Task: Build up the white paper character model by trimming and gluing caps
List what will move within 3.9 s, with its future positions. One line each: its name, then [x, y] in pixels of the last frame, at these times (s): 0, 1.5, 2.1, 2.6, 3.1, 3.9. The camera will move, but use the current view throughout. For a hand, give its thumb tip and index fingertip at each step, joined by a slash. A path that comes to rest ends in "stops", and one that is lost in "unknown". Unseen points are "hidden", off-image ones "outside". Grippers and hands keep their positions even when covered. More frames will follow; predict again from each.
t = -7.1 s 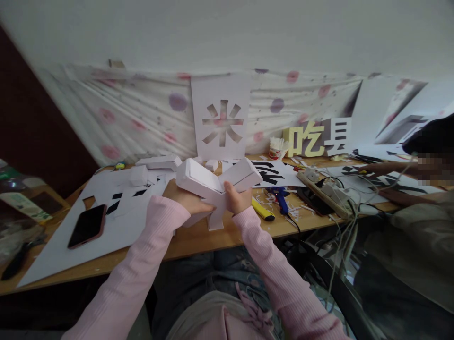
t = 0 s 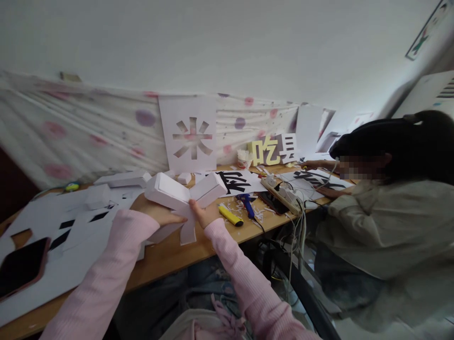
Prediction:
left hand: [183, 218]/[173, 187] [183, 218]/[172, 184] [176, 205]/[172, 190] [175, 205]/[172, 191] [182, 218]/[173, 188] [181, 214]/[173, 198]

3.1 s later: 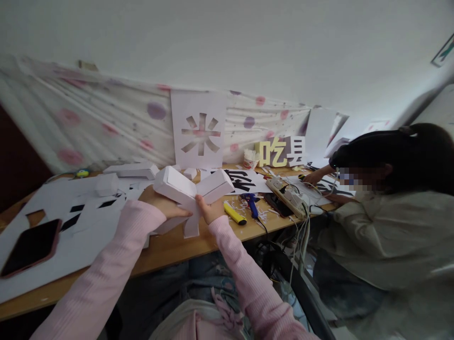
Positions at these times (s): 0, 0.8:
left hand: [188, 212]/[181, 182] [187, 207]/[180, 192]

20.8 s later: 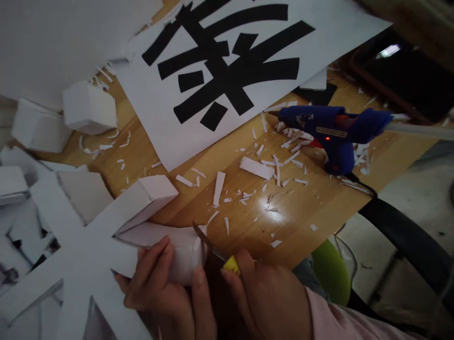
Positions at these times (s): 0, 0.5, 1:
right hand: [229, 264]/[234, 276] [227, 259]/[235, 275] [235, 266]/[244, 283]

